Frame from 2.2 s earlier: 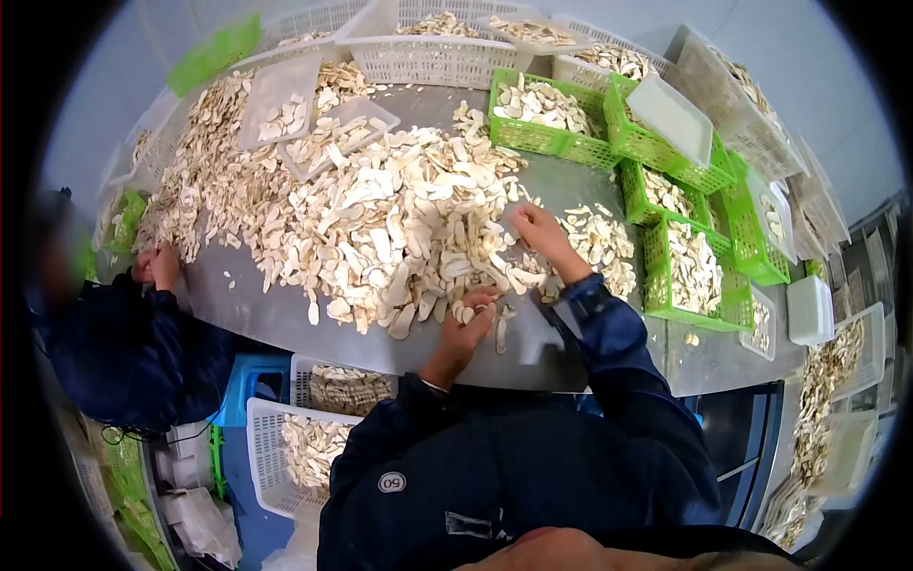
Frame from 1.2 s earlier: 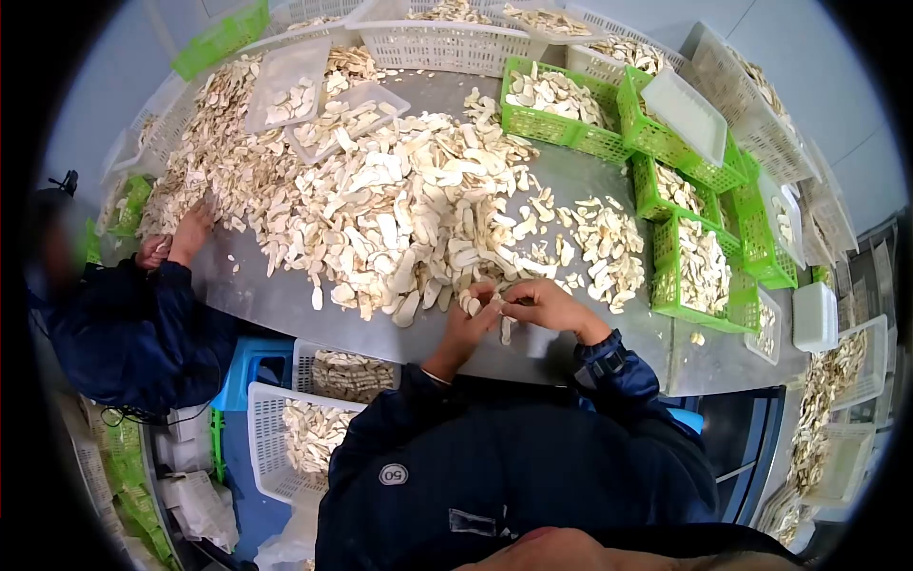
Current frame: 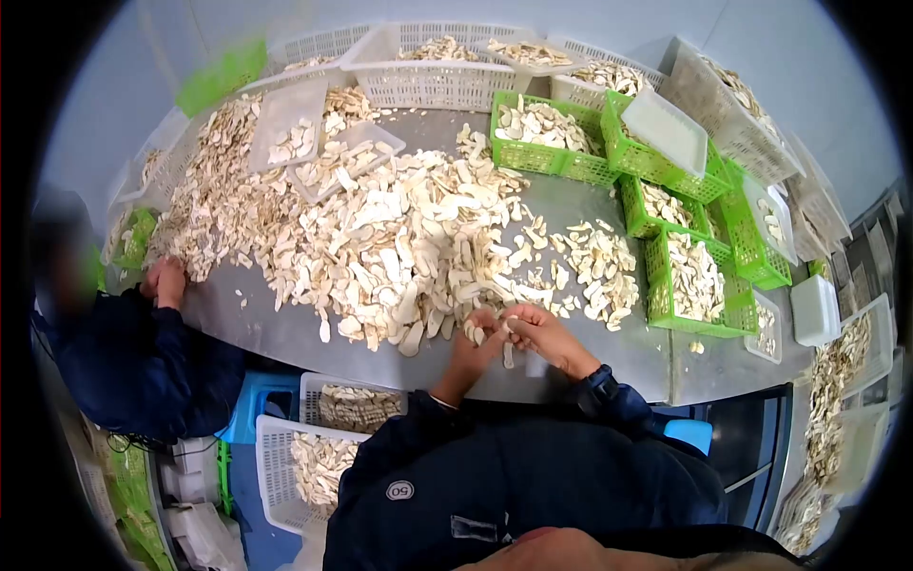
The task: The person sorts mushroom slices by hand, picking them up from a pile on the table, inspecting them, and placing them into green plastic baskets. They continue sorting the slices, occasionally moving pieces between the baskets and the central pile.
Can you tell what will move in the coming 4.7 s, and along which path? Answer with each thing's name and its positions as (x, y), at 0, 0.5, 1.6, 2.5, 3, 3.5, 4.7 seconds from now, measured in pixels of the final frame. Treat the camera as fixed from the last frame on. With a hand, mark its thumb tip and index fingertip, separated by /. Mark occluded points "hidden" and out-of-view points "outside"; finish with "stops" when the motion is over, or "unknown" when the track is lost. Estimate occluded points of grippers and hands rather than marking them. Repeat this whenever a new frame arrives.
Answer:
small pale mushroom slice: (508, 323) (539, 132) hidden hidden hidden hidden hidden
left hand: (501, 330)/(497, 320) (498, 330)/(501, 327) (480, 324)/(486, 337) (483, 328)/(488, 336) (503, 336)/(506, 340) (497, 332)/(504, 330) (499, 338)/(508, 321)
right hand: (512, 321)/(504, 320) (561, 115)/(537, 117) (531, 350)/(522, 337) (560, 275)/(561, 265) (537, 273)/(540, 259) (596, 233)/(592, 230) (551, 256)/(555, 253)

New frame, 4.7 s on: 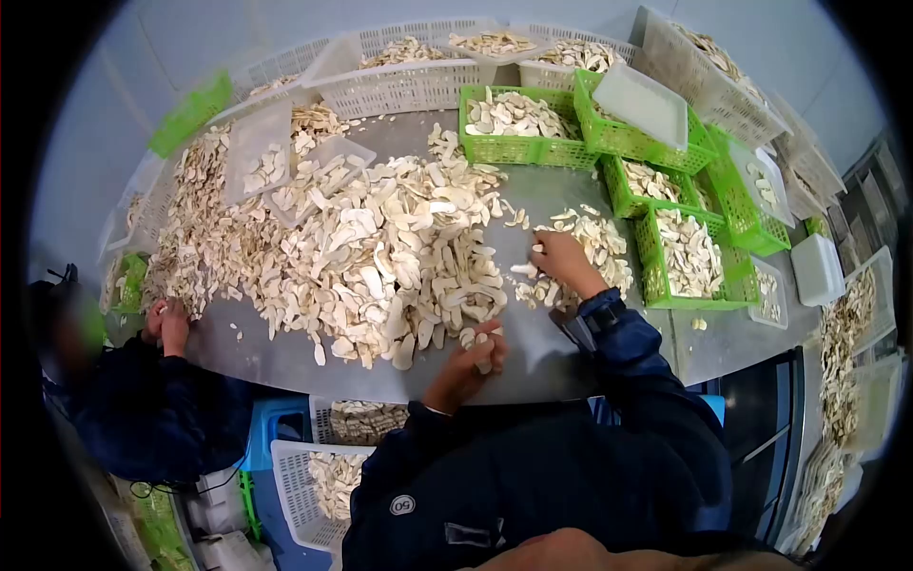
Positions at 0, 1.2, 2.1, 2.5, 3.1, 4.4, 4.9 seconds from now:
small white mushroom piece: hidden hidden (548, 273) (541, 295) (530, 268) hidden hidden
white mushroom slice: hidden hidden hidden hidden hidden (501, 288) (643, 216)
right hand: (536, 251)/(539, 246) (492, 270)/(484, 251) (536, 282)/(539, 282) (525, 297)/(521, 296) (530, 274)/(523, 277) (514, 292)/(505, 282) (650, 223)/(637, 216)

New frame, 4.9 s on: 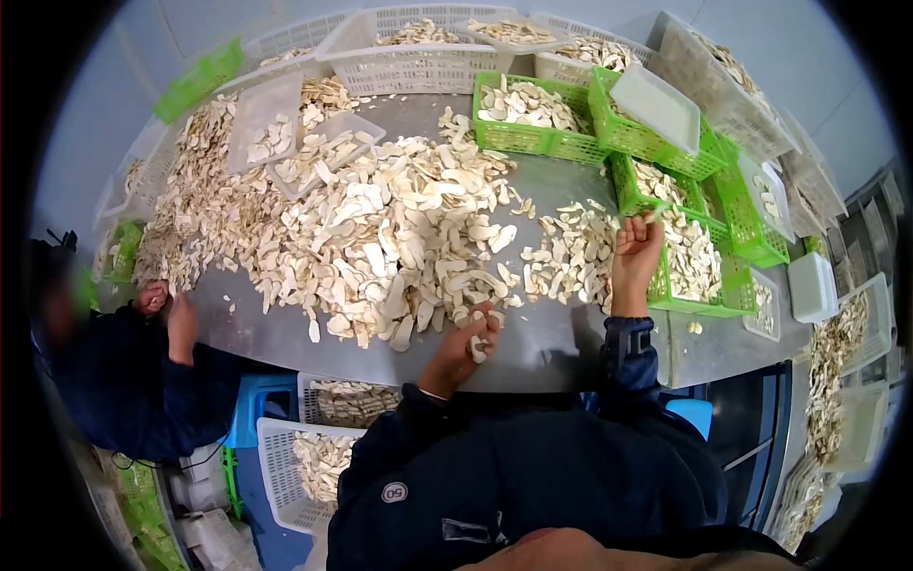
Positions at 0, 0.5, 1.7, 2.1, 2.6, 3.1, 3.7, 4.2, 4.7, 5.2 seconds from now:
rounded mushroom slice: hidden (503, 243) (520, 261) hidden hidden hidden hidden hidden hidden hidden
long cream mushroom slice: hidden hidden hidden hidden (489, 236) (515, 257) (544, 247) (500, 259) (485, 162) (602, 111)
left hand: (481, 322)/(490, 306) (478, 324)/(489, 309) (457, 304)/(485, 299) (459, 305)/(485, 296) (470, 313)/(488, 304) (471, 315)/(488, 306) (471, 314)/(489, 306) (472, 317)/(487, 311) (466, 317)/(484, 307) (465, 319)/(487, 311)
right hand: (658, 223)/(646, 215) (520, 248)/(517, 238) (526, 266)/(532, 275) (507, 260)/(507, 254) (501, 248)/(500, 245) (524, 262)/(512, 262) (545, 254)/(534, 261) (510, 255)/(519, 267) (505, 175)/(497, 189) (610, 107)/(603, 126)

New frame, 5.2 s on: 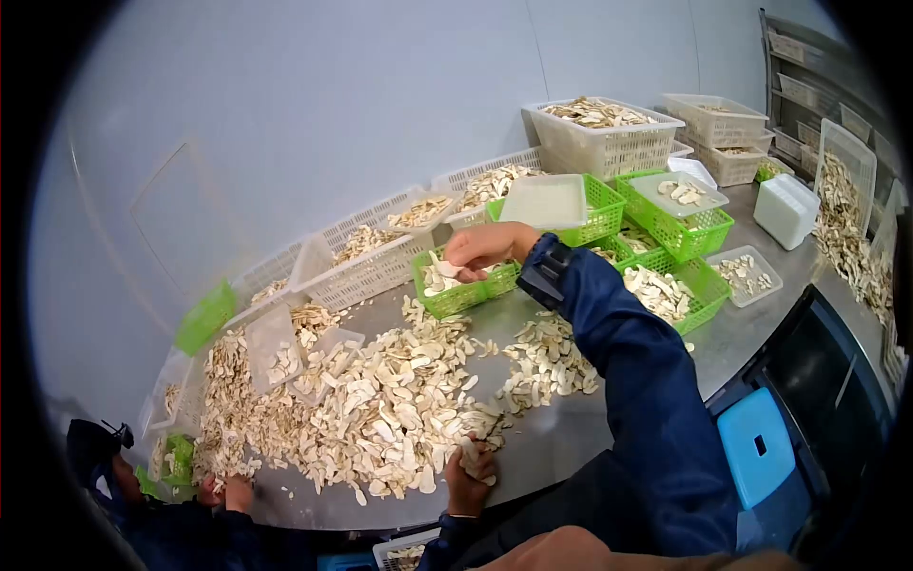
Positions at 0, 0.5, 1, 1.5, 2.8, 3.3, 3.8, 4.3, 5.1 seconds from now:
long cream mushroom slice: (449, 268) (511, 238) (421, 392) hidden hidden hidden hidden hidden hidden
left hand: (459, 448)/(474, 437) (462, 446)/(472, 437) (459, 448)/(473, 436) (460, 449)/(473, 438) (372, 543)/(371, 539) (483, 469)/(481, 462) (510, 455)/(518, 448) (494, 454)/(505, 445) (492, 453)/(502, 448)
right hand: (450, 263)/(458, 276) (511, 230)/(513, 245) (418, 378)/(419, 381) (366, 377)/(365, 379) (507, 392)/(510, 404) (573, 377)/(571, 391) (551, 380)/(550, 391) (499, 408)/(493, 392) (512, 379)/(510, 374)

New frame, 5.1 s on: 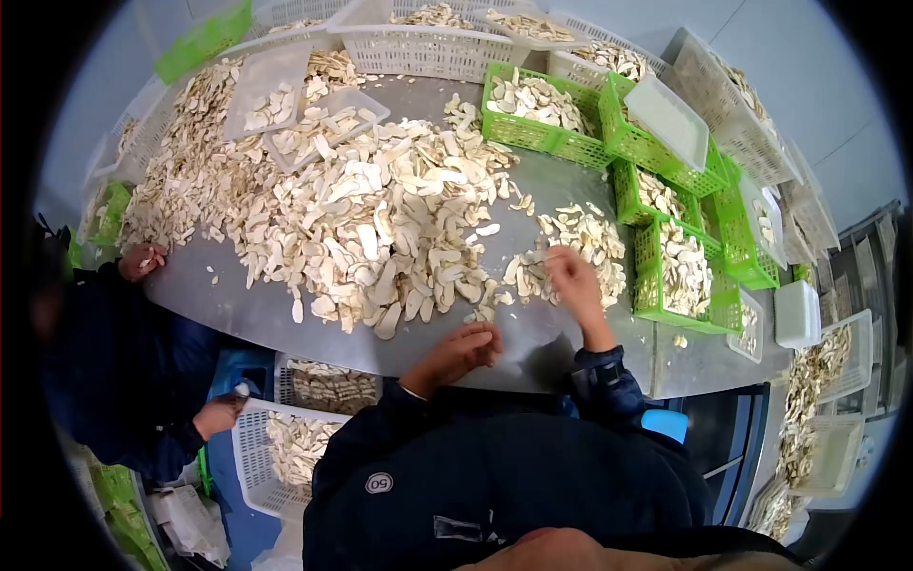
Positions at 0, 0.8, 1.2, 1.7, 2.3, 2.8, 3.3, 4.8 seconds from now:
curved mushroom slice: hidden hidden hidden hidden (507, 267) (497, 292) hidden hidden
left hand: (485, 333)/(499, 333) (482, 332)/(496, 329) (483, 333)/(496, 329) (483, 334)/(496, 332) (483, 333)/(495, 332) (482, 331)/(495, 314) (496, 371)/(499, 379) (473, 323)/(477, 346)
right hand: (551, 264)/(549, 255) (535, 283)/(538, 280) (520, 294)/(517, 299) (538, 243)/(534, 236) (511, 278)/(509, 267) (506, 281)/(498, 285) (483, 323)/(475, 304) (447, 278)/(441, 253)

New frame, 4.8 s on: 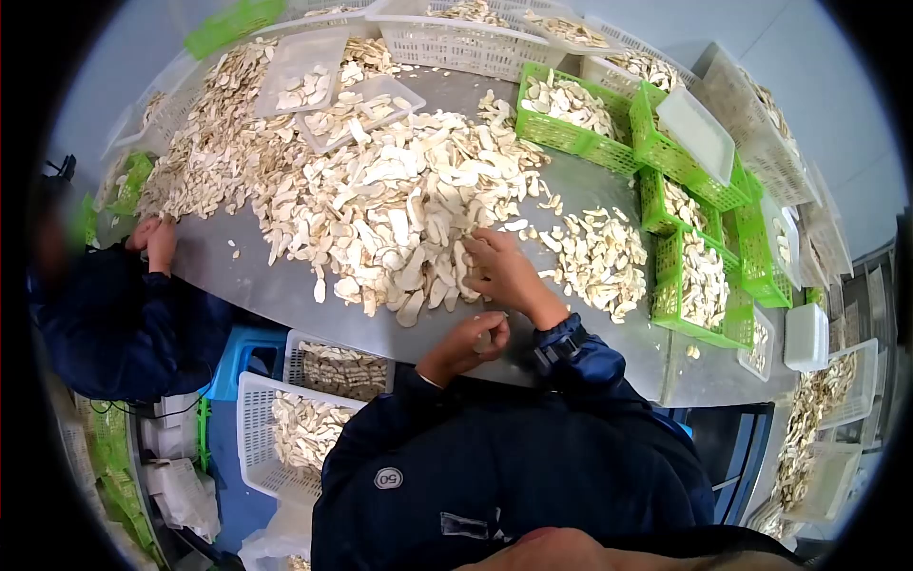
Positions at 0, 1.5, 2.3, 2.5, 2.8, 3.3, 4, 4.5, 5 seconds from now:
slender mushroom slice: hidden (502, 322) (505, 328) (504, 328) (503, 324) (505, 313) (522, 304) (516, 298) (516, 295)
left hand: (498, 315)/(500, 338) (500, 311)/(507, 310) (502, 314)/(508, 311) (502, 313)/(508, 311) (498, 311)/(508, 304) (495, 307)/(504, 303) (495, 305)/(499, 308) (503, 313)/(505, 326) (504, 315)/(506, 330)
right hand: (476, 268)/(472, 243) (508, 314)/(507, 295) (511, 319)/(509, 297) (508, 320)/(506, 297) (518, 308)/(517, 288) (509, 318)/(510, 332) (529, 305)/(525, 289) (525, 297)/(522, 280) (516, 304)/(508, 308)

